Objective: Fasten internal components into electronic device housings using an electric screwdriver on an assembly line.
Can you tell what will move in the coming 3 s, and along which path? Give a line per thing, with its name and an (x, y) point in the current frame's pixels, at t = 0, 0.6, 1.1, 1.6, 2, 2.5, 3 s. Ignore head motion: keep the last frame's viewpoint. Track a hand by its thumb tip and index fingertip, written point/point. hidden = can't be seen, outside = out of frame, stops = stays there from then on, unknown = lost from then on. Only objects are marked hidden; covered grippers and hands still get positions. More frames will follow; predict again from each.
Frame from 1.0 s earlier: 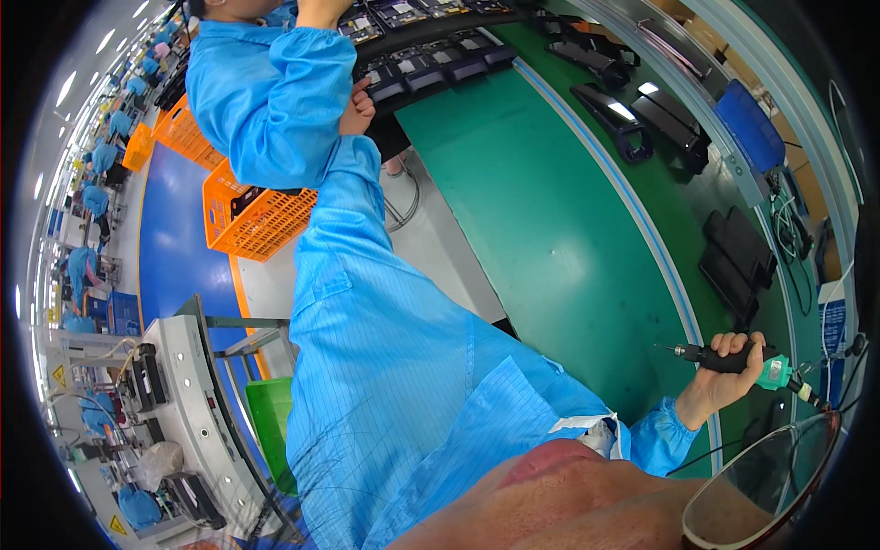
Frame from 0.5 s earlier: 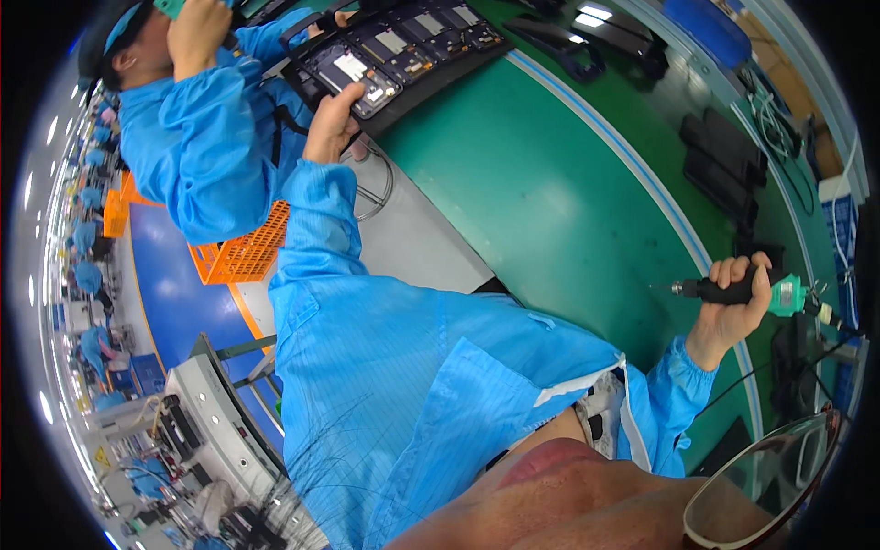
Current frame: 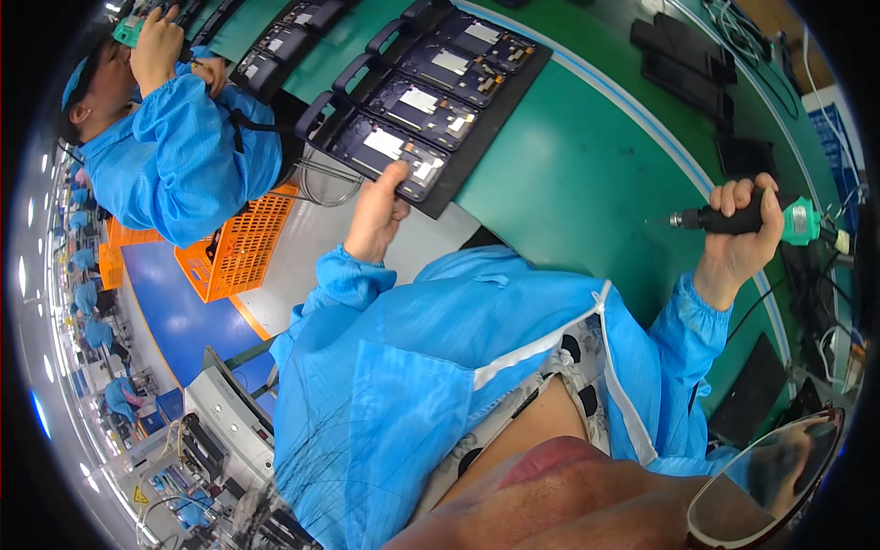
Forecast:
black and green electric screwdriver: (747, 220) (763, 256) (762, 296) (753, 288) (768, 270) (758, 266) (743, 250)
black tray of four dark device housings: (429, 99) (510, 92) (534, 129) (538, 146) (606, 175) (654, 186) (654, 186)
left hand: (400, 164)/(406, 174) (593, 161)/(617, 200) outside/(454, 3) (431, 49)/(407, 61) (469, 111)/(457, 124) (484, 51)/(494, 59) (553, 74)/(558, 89)
right hand: (770, 193)/(759, 176) (807, 244)/(793, 213) (793, 280)/(786, 254) (789, 278)/(780, 245) (800, 256)/(799, 237) (767, 250)/(769, 232) (748, 229)/(750, 214)

